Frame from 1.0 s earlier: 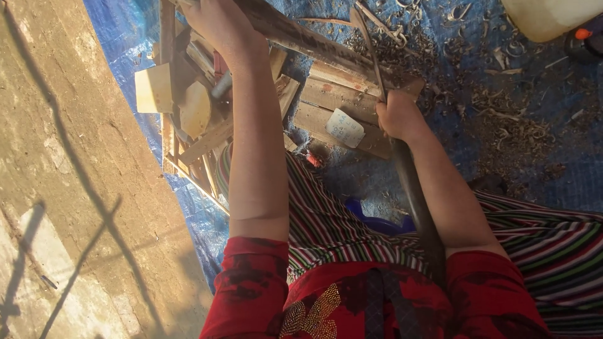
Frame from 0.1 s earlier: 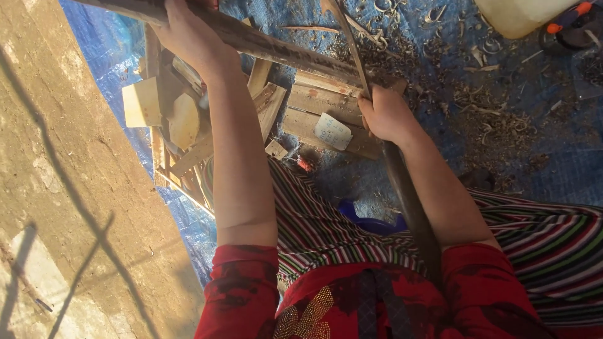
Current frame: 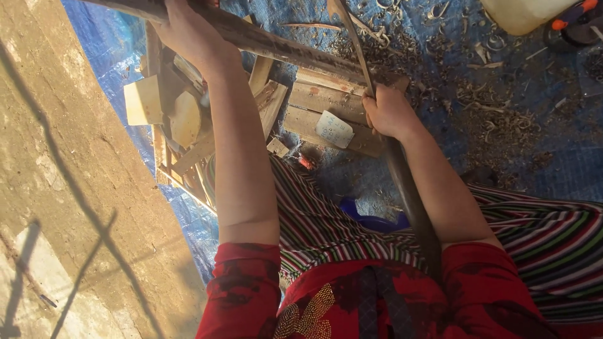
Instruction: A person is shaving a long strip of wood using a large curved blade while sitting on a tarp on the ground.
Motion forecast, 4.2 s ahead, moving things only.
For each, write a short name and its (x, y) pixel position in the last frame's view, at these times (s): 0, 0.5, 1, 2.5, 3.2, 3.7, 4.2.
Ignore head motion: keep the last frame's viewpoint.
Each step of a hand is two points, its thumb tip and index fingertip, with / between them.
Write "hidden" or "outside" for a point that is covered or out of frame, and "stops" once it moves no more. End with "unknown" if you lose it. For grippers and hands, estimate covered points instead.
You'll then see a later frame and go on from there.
long strip of wood: (239, 34) (236, 35) (229, 32) (224, 29) (220, 33) (231, 37) (233, 42)
large curved blade with long dark handle: (391, 143) (384, 146) (379, 149) (388, 146) (399, 143) (402, 148) (384, 155)
left hand: outside outside outside outside (167, 5)/outside (174, 5)/outside (166, 5)/(165, 15)
right hand: (367, 101)/(368, 107) (361, 106)/(367, 110) (354, 108)/(359, 109) (365, 107)/(369, 114) (381, 112)/(384, 123) (386, 121)/(394, 120) (363, 113)/(372, 114)

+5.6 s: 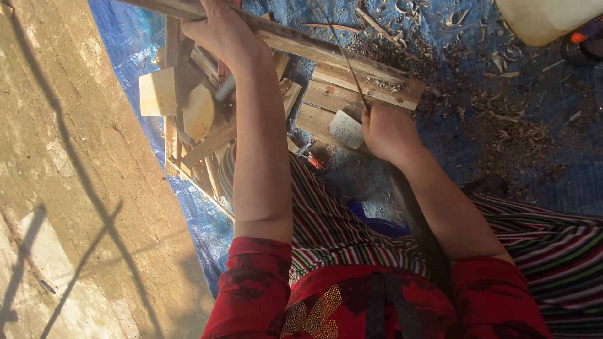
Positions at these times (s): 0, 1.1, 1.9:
long strip of wood: (264, 31) (263, 32) (252, 33)
large curved blade with long dark handle: (388, 160) (388, 164) (410, 153)
left hand: outside/(197, 3) outside outside/(182, 3)
right hand: (370, 116)/(380, 117) (371, 117)/(379, 124) (397, 116)/(405, 117)

